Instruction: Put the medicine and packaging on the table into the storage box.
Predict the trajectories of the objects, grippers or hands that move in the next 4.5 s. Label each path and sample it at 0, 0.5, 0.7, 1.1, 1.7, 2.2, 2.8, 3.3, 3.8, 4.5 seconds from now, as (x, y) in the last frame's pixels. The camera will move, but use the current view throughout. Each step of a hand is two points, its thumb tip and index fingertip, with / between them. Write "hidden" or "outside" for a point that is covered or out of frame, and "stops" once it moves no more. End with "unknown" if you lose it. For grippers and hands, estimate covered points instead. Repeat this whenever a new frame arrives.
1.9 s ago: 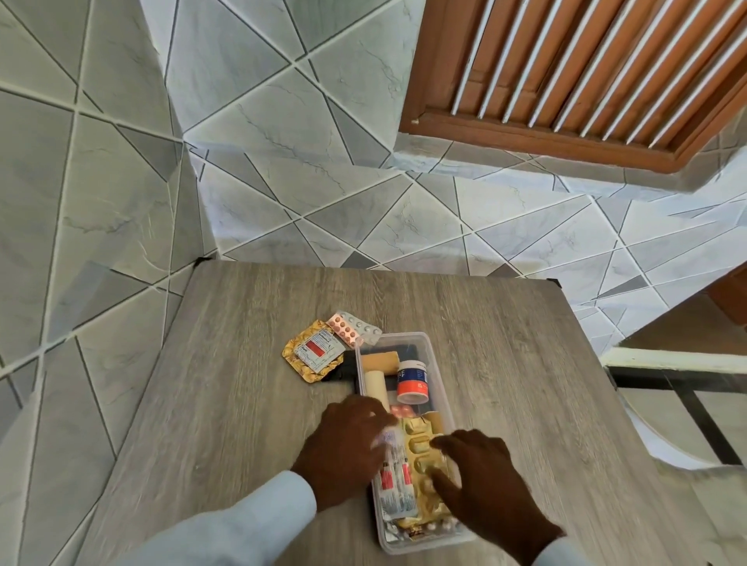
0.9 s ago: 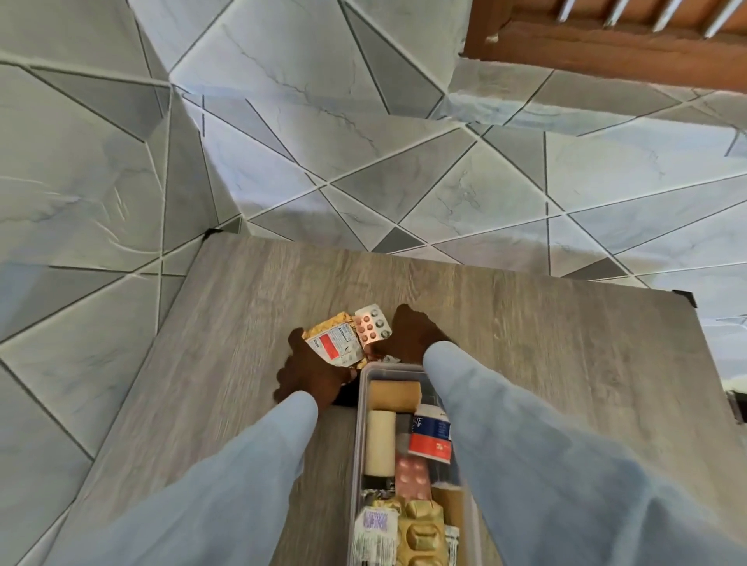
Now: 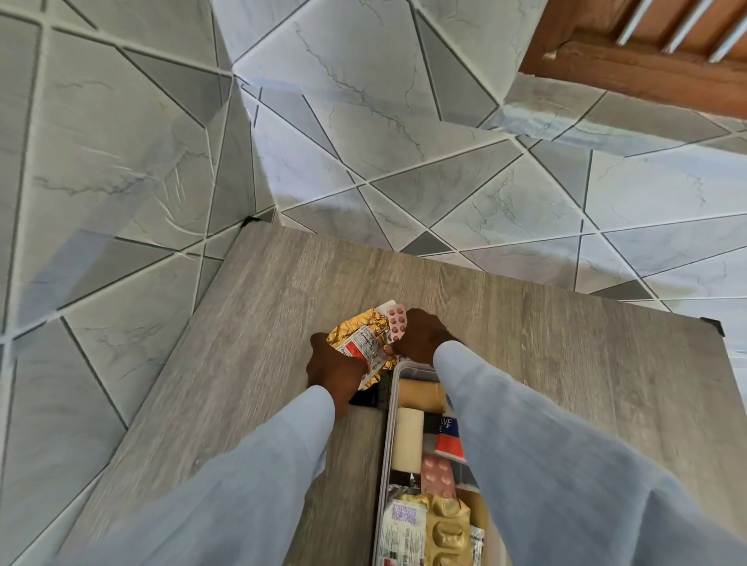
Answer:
gold and white foil medicine packs: (361, 342) (364, 353) (362, 354) (377, 346) (455, 453) (434, 458) (444, 466) stops
pink and silver pill strips: (394, 321) (395, 320) (404, 304) (505, 341) (532, 473) (485, 461) (439, 441) (435, 446) (435, 446) (477, 532)
small black packet: (368, 394) (368, 394) (368, 394) (368, 394) (368, 394) (368, 394) (368, 394) (386, 396) (365, 376) (513, 565)
left hand: (367, 353)/(335, 339) (369, 379)/(340, 357) (364, 378)/(346, 354) (363, 356)/(366, 327) (451, 456)/(457, 392) (432, 424)/(436, 383) (361, 381)/(375, 348) (383, 412)/(394, 356) (376, 386)/(376, 353) (480, 456)/(489, 436)
right hand: (387, 348)/(401, 327) (401, 337)/(408, 324) (413, 319)/(413, 307) (498, 351)/(500, 327) (506, 454)/(490, 443) (480, 445)/(469, 423) (460, 449)/(460, 412) (447, 367)/(445, 363) (442, 358)/(458, 374) (516, 461)/(505, 461)

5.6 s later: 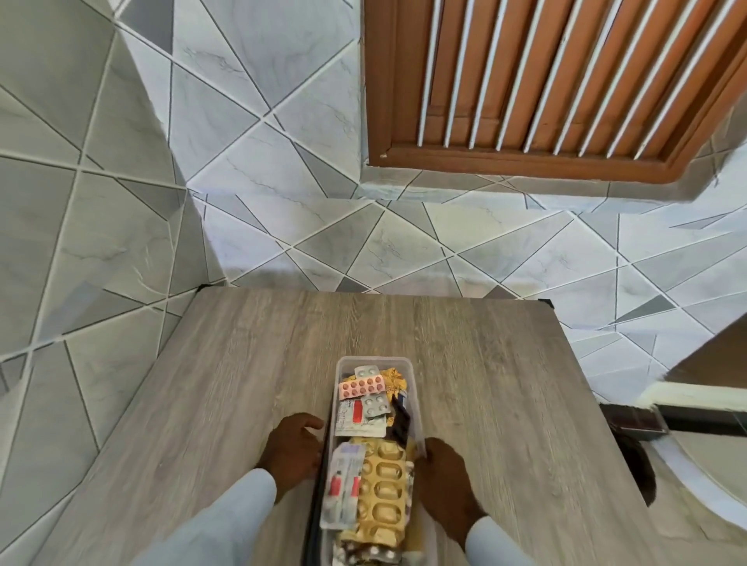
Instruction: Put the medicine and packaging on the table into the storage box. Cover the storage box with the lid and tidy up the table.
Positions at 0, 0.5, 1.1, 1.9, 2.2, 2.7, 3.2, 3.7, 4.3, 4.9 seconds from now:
clear plastic storage box: (376, 463) (449, 462) (339, 455) (345, 449) (316, 460) (308, 469) (310, 474) hidden hidden hidden
dark gray box lid: (316, 496) (359, 476) (267, 332) (302, 419) (307, 418) (321, 425) (324, 430) stops
left hand: (308, 439)/(320, 429) (311, 457)/(312, 450) (247, 366)/(237, 361) (294, 480)/(308, 458) (240, 430)/(223, 408) (224, 412)/(224, 387) (259, 407)/(257, 381) (339, 425)/(334, 388) (343, 416)/(337, 385) (300, 397)/(289, 361)
right hand: (421, 454)/(413, 464) (489, 456)/(479, 454) (369, 477)/(372, 471) (396, 402)/(405, 395) (393, 403)/(396, 402) (409, 445)/(407, 451) (371, 408)/(393, 379) (348, 413)/(368, 375) stops

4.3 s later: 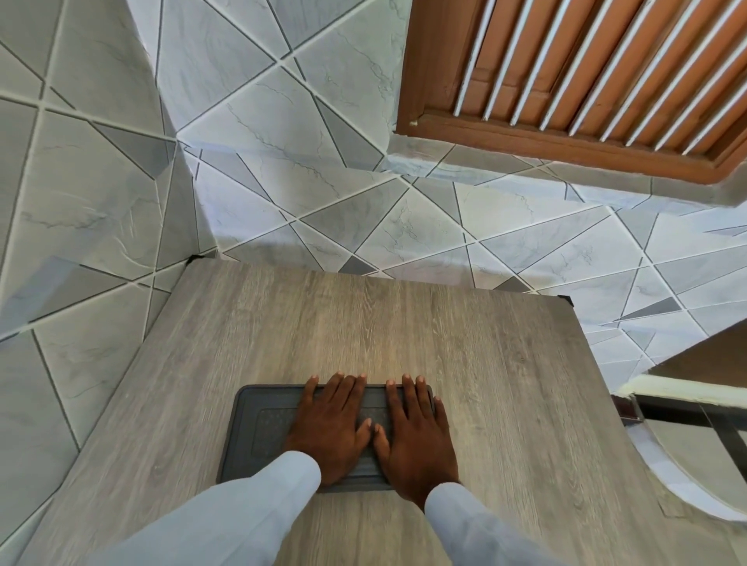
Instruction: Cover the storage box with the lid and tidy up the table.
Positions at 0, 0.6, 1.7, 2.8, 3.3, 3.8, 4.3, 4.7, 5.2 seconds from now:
dark gray box lid: (331, 435) (336, 436) (330, 436) (337, 435) (338, 437) (336, 436) (338, 436) (337, 436) (351, 423)
left hand: (369, 423)/(358, 385) (322, 402)/(306, 358) (376, 438)/(360, 390) (331, 420)/(316, 374) (308, 408)/(290, 371) (240, 397)/(228, 421) (241, 396)/(228, 417) (239, 400)/(225, 416) (247, 399)/(247, 409)
right hand: (377, 421)/(394, 379) (377, 421)/(399, 377) (390, 426)/(404, 390) (378, 421)/(406, 378) (382, 417)/(406, 377) (443, 396)/(441, 414) (444, 394)/(441, 413) (444, 396)/(441, 413) (455, 413)/(448, 436)

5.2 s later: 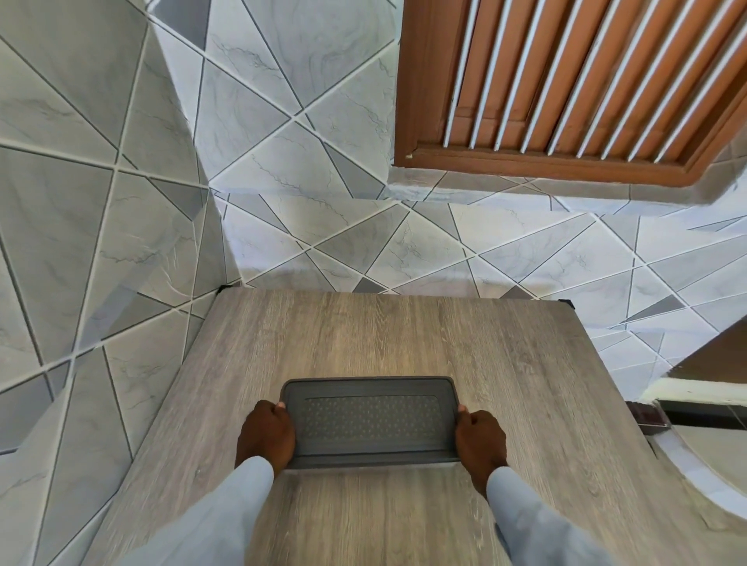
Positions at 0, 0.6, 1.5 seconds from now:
clear plastic storage box: (371, 463) (395, 437) (412, 457)
dark gray box lid: (370, 420) (395, 396) (406, 410)
left hand: (277, 401)/(276, 413) (309, 379)/(309, 388) (331, 395)/(322, 385)
right hand: (464, 406)/(460, 429) (484, 392)/(481, 411) (472, 385)/(483, 386)

